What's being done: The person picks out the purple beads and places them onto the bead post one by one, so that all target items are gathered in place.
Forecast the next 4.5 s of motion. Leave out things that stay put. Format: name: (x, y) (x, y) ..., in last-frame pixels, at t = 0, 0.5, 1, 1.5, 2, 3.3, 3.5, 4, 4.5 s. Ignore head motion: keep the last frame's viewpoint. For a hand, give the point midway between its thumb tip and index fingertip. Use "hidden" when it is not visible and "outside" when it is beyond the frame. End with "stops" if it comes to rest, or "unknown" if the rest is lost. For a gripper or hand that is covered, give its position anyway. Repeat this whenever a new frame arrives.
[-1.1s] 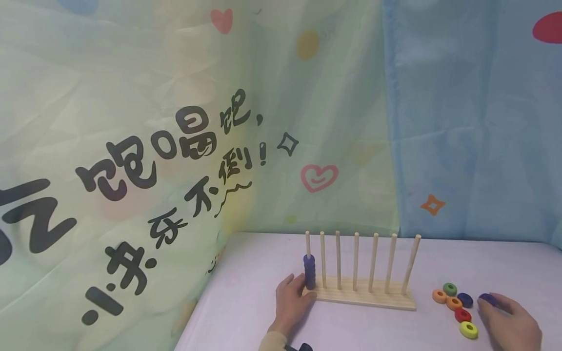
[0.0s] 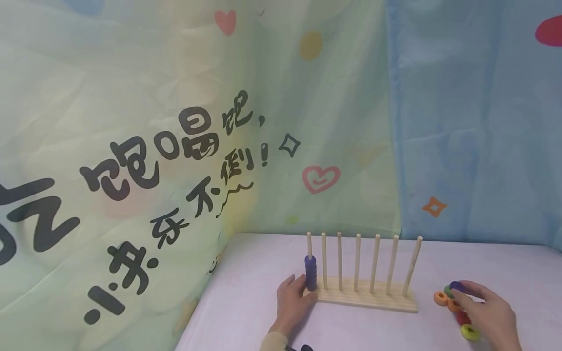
purple wooden bead: (457, 288) (438, 284) (422, 285) (406, 285) (384, 290) (350, 301) (347, 299) (339, 282) (334, 266)
right hand: (459, 283) (438, 277) (421, 277) (407, 280) (385, 285) (354, 297) (351, 294) (343, 279) (339, 263)

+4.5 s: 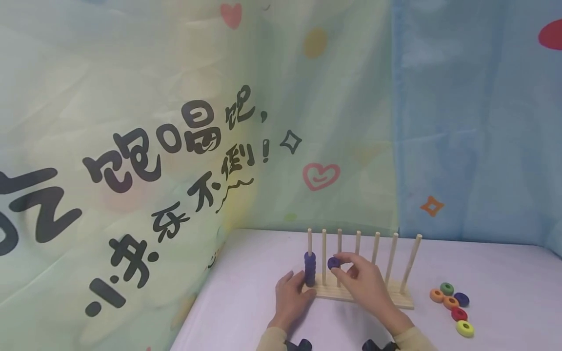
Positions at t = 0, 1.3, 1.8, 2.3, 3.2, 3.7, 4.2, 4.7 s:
purple wooden bead: (334, 263) (316, 228) (310, 225) (310, 231) (310, 250) stops
right hand: (338, 261) (322, 227) (316, 225) (316, 228) (332, 229) (353, 248) (371, 261) (387, 263)

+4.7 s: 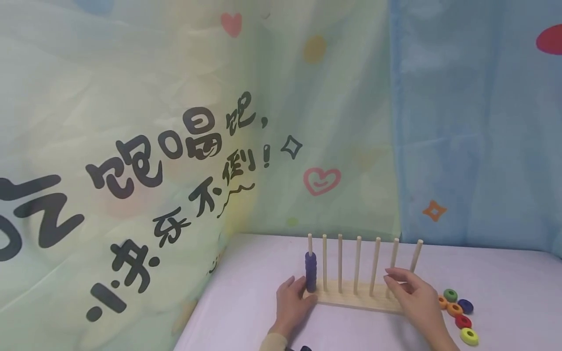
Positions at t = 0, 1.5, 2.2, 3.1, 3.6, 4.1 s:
right hand: (389, 268) (447, 284) (471, 301) (464, 302) (466, 307) (471, 297)

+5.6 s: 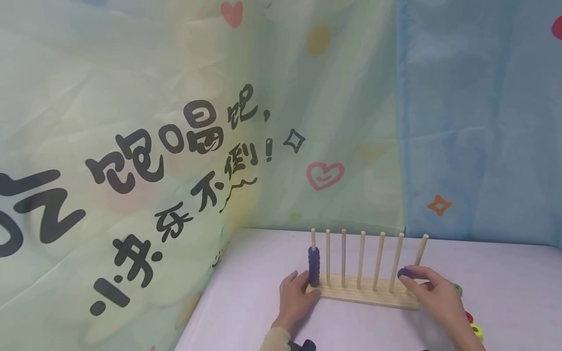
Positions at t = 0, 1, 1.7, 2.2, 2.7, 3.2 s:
purple wooden bead: (406, 274) (364, 282) (344, 255) (333, 242) (322, 228) (317, 225)
right hand: (406, 269) (367, 276) (347, 251) (337, 239) (327, 225) (322, 223)

